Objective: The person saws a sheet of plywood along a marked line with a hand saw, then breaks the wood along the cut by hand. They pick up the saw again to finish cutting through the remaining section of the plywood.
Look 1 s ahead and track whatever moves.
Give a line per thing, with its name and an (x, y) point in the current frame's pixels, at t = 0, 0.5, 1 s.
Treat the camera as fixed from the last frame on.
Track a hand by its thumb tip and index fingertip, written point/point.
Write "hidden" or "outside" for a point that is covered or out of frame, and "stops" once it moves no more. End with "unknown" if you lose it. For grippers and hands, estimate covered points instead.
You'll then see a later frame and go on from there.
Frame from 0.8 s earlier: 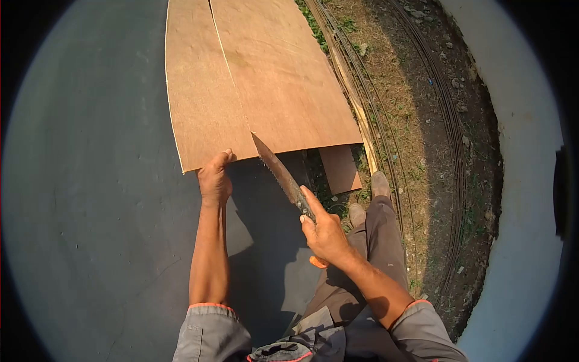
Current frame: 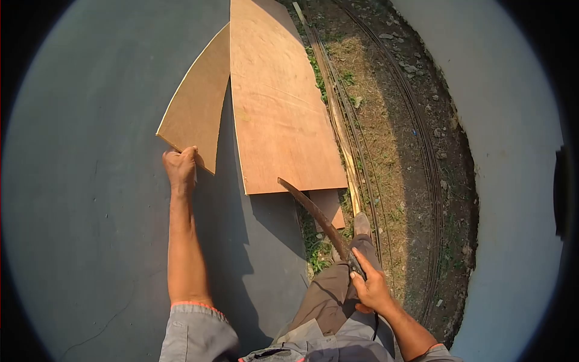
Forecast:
curved hand saw with orange-tipped handle: (333, 235) (412, 204) (445, 240)
narrow plywood strip: (199, 104) (191, 96) (195, 90)
left hand: (194, 145)/(193, 148) (189, 137)/(189, 143) (182, 136)/(182, 140)
right hand: (354, 276)/(356, 249) (420, 255)/(431, 231) (443, 255)/(449, 253)

